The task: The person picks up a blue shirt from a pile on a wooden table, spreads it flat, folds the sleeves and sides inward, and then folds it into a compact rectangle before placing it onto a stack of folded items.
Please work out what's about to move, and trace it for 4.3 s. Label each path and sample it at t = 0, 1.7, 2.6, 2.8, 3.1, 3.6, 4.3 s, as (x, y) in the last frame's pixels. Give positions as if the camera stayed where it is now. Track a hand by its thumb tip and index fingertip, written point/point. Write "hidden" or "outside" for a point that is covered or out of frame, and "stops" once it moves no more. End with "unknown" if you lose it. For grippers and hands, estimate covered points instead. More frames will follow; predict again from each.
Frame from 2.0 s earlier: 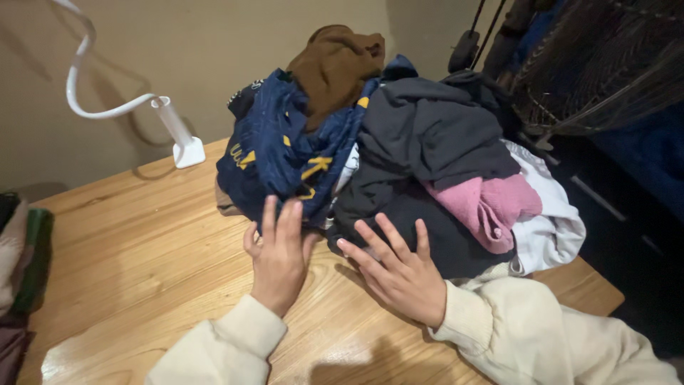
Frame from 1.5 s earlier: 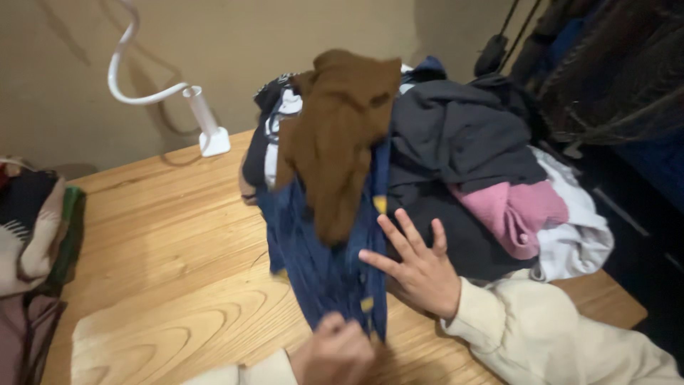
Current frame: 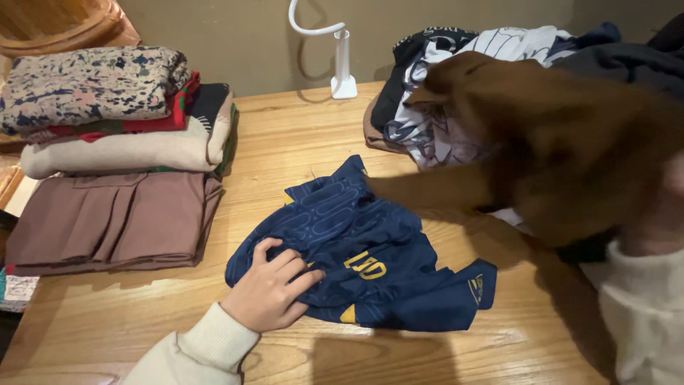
navy blue football jersey: (353, 255) (349, 261) (392, 258) (411, 256) (380, 231) (360, 281) (350, 273)
brown garment: (566, 139) (633, 198) (665, 227) stops
left hand: (303, 304)/(321, 276) (331, 309)/(334, 277) (376, 322)/(376, 312) (357, 262)/(346, 238) (309, 245)/(298, 247) (294, 243)/(277, 218) (202, 216)/(210, 216)
right hand: (596, 179)/(610, 168) (642, 169)/outside (433, 370)/(392, 322) (445, 350)/(414, 311) (477, 261)/(459, 240) (438, 301)/(408, 284) (434, 275)/(422, 254)

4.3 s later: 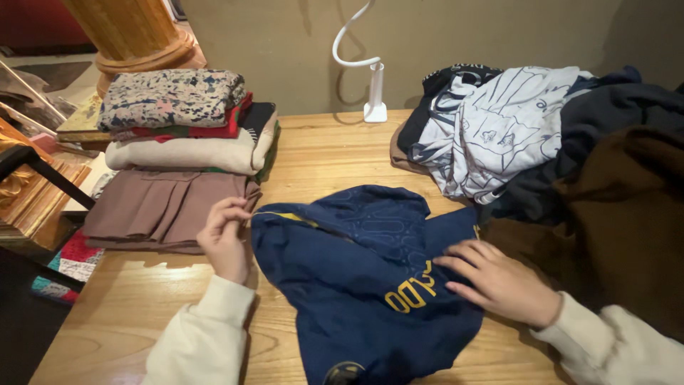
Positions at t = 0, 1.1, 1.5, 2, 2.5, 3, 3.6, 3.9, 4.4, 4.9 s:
navy blue football jersey: (369, 280) (366, 292) (363, 294) (357, 262) (361, 286) (346, 306) (360, 310) (360, 315) (366, 296) (361, 313)
left hand: (244, 214)/(251, 214) (245, 232)/(239, 197) (310, 267)/(309, 249) (268, 257)/(246, 259) (254, 277)/(252, 253) (161, 350)/(144, 320) (278, 231)/(294, 211) (280, 242)/(281, 230) (210, 221)/(192, 225) (227, 266)/(231, 243)
right hand: (450, 292)/(439, 271) (443, 284)/(425, 254) (443, 328)/(419, 287) (449, 296)/(432, 272) (506, 382)/(481, 362) (470, 342)/(453, 331) (481, 280)/(444, 252) (474, 275)/(454, 242) (528, 234)/(535, 221) (489, 260)/(480, 221)

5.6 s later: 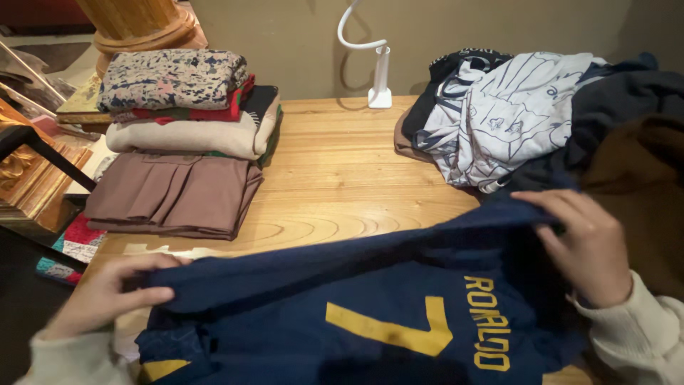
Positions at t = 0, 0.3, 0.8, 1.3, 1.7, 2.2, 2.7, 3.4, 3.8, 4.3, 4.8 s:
navy blue football jersey: (358, 310) (353, 299) (347, 271) (343, 270) (340, 268) (326, 269) (309, 271) (308, 261) stops
left hand: (173, 298)/(181, 279) (148, 249)/(143, 244) (197, 170)/(188, 165) (180, 165)/(170, 155) (201, 191)/(193, 158) (153, 362)/(153, 331) (233, 348)/(248, 332) (389, 311)/(390, 305) (392, 352)/(398, 301) (310, 337)/(312, 330) (366, 343)/(354, 322)
right hand: (528, 236)/(510, 205) (528, 202)/(525, 177) (432, 201)/(422, 166) (444, 155)/(450, 134) (425, 170)/(411, 149) (450, 249)/(438, 228) (465, 293)/(445, 282) (505, 288)/(480, 286) (472, 341)/(440, 312) (488, 250)/(465, 246) (508, 311)/(478, 314)

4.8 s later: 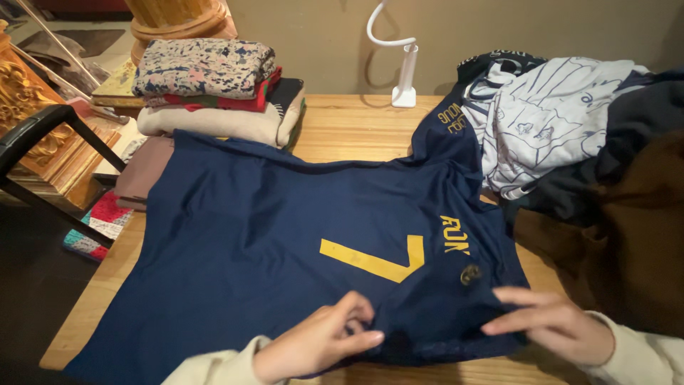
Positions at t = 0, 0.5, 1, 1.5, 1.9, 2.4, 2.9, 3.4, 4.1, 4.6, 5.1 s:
navy blue football jersey: (321, 255) (321, 251) (322, 262) (317, 257) (315, 257) (321, 258) (324, 242) (330, 249) (334, 261) (333, 263) (326, 252)
left hand: (378, 340)/(367, 318) (397, 311)/(405, 269) (301, 377)/(313, 337) (160, 367)/(160, 347) (143, 350)/(147, 318) (90, 350)/(98, 328) (62, 273)/(70, 270) (134, 246)/(120, 250) (133, 275)/(109, 294) (136, 260)/(105, 252) (444, 301)/(472, 277)
right hand: (527, 322)/(495, 322) (517, 346)/(480, 313) (494, 326)/(475, 258) (507, 323)/(499, 250) (514, 328)/(503, 250) (514, 378)/(486, 365) (538, 325)/(532, 306) (522, 320)/(529, 306) (523, 335)/(548, 322) (525, 323)/(539, 287) (481, 359)/(447, 342)

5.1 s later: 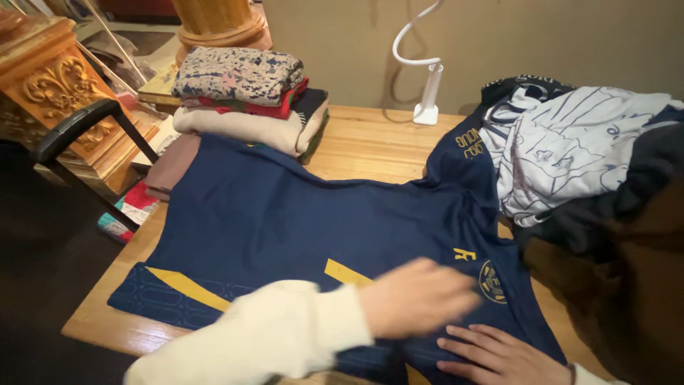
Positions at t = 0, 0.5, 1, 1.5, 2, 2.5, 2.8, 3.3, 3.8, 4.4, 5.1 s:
navy blue football jersey: (331, 259) (334, 259) (337, 252) (341, 253) (341, 254) (345, 272) (348, 271) (343, 258) (343, 257) (340, 264) (348, 274)
left hand: (442, 321)/(473, 300) (460, 350)/(487, 315) (456, 298)/(465, 269) (468, 323)/(500, 283) (456, 246)/(461, 230) (417, 216)/(413, 197) (412, 208)/(411, 190) (444, 265)/(481, 249) (437, 280)/(440, 274) (384, 351)/(399, 333) (205, 287)/(188, 257)
right hand: outside/(444, 363) (478, 380)/(445, 368) outside/(444, 371) outside/(444, 369) outside/(445, 369) (504, 276)/(492, 251) (512, 270)/(508, 242) (496, 314)/(503, 269) (499, 320)/(502, 276) (501, 376)/(465, 354) outside/(462, 373)

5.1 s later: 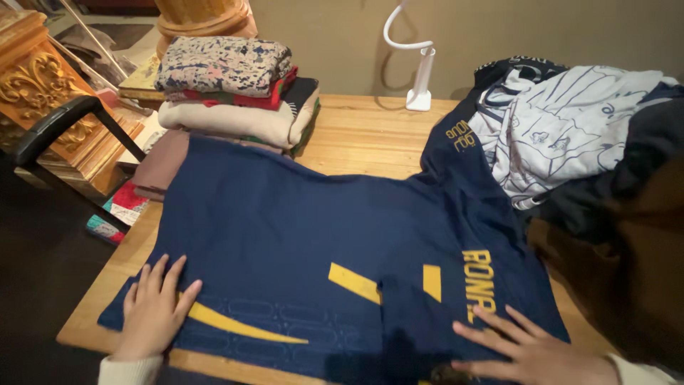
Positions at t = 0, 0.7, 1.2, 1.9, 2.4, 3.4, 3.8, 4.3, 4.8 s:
navy blue football jersey: (342, 267) (337, 279) (346, 283) (344, 278) (342, 281) (338, 294) (339, 305) (343, 302) (350, 294)
left hand: (198, 286)/(179, 256) (400, 291)/(409, 270) (390, 258)/(396, 230) (277, 184)/(284, 174) (228, 181)/(231, 165) (177, 232)/(184, 222) (158, 264)/(168, 249) (243, 235)/(247, 223) (398, 271)/(413, 236)
right hand: outside/(459, 360) (490, 280)/(486, 239) (499, 286)/(484, 243) (493, 213)/(502, 188) (503, 213)/(503, 178) (520, 257)/(516, 242) (514, 296)/(511, 275) (506, 280)/(499, 268) (517, 286)/(490, 258)

